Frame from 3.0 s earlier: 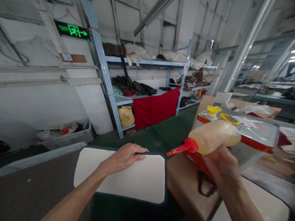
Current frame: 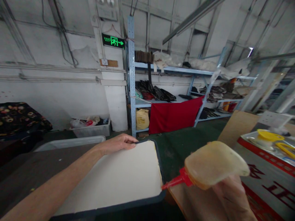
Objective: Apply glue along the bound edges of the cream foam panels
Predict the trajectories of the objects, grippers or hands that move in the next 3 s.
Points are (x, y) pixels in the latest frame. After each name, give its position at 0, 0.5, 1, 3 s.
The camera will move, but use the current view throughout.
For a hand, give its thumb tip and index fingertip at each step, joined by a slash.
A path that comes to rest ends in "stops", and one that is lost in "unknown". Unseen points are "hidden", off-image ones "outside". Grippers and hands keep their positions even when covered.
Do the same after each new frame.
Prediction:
cream foam panel with dark binding: (115, 179) (123, 175) (136, 170) (128, 181)
glue squeeze bottle with red nozzle: hidden (215, 161) (210, 150) (202, 169)
left hand: (138, 147)/(141, 150) (136, 142)/(137, 143) (137, 143)/(133, 146) (133, 140)/(129, 143)

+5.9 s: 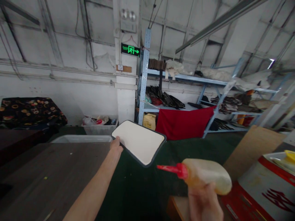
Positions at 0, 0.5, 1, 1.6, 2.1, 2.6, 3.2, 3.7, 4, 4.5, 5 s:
cream foam panel with dark binding: (138, 142) (147, 145) (159, 150) (143, 156) (133, 166) (128, 169) (127, 168) (127, 166) (132, 166) (137, 165) (139, 163)
glue squeeze bottle with red nozzle: (203, 176) (165, 163) (175, 168) (188, 175) (213, 150) (215, 159) (225, 169) (222, 168) (220, 168) (217, 167) (204, 164)
right hand: (205, 184)/(203, 177) (174, 164)/(166, 160) unknown

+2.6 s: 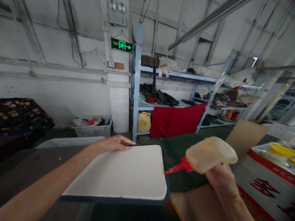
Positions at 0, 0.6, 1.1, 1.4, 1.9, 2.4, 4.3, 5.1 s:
cream foam panel with dark binding: (121, 173) (120, 171) (120, 169) (125, 169) (131, 167) (133, 165) (133, 154) (122, 153)
glue squeeze bottle with red nozzle: (209, 155) (218, 165) (215, 164) (214, 164) (211, 163) (198, 162) (185, 180) hidden
left hand: (132, 150)/(138, 148) (130, 149)/(137, 146) (129, 148)/(134, 143) (130, 147)/(134, 143) (134, 146)/(136, 143) (134, 146)/(133, 148) (131, 133)/(129, 136) (121, 137)/(125, 135)
right hand: (210, 158)/(212, 146) (218, 166)/(217, 153) unknown

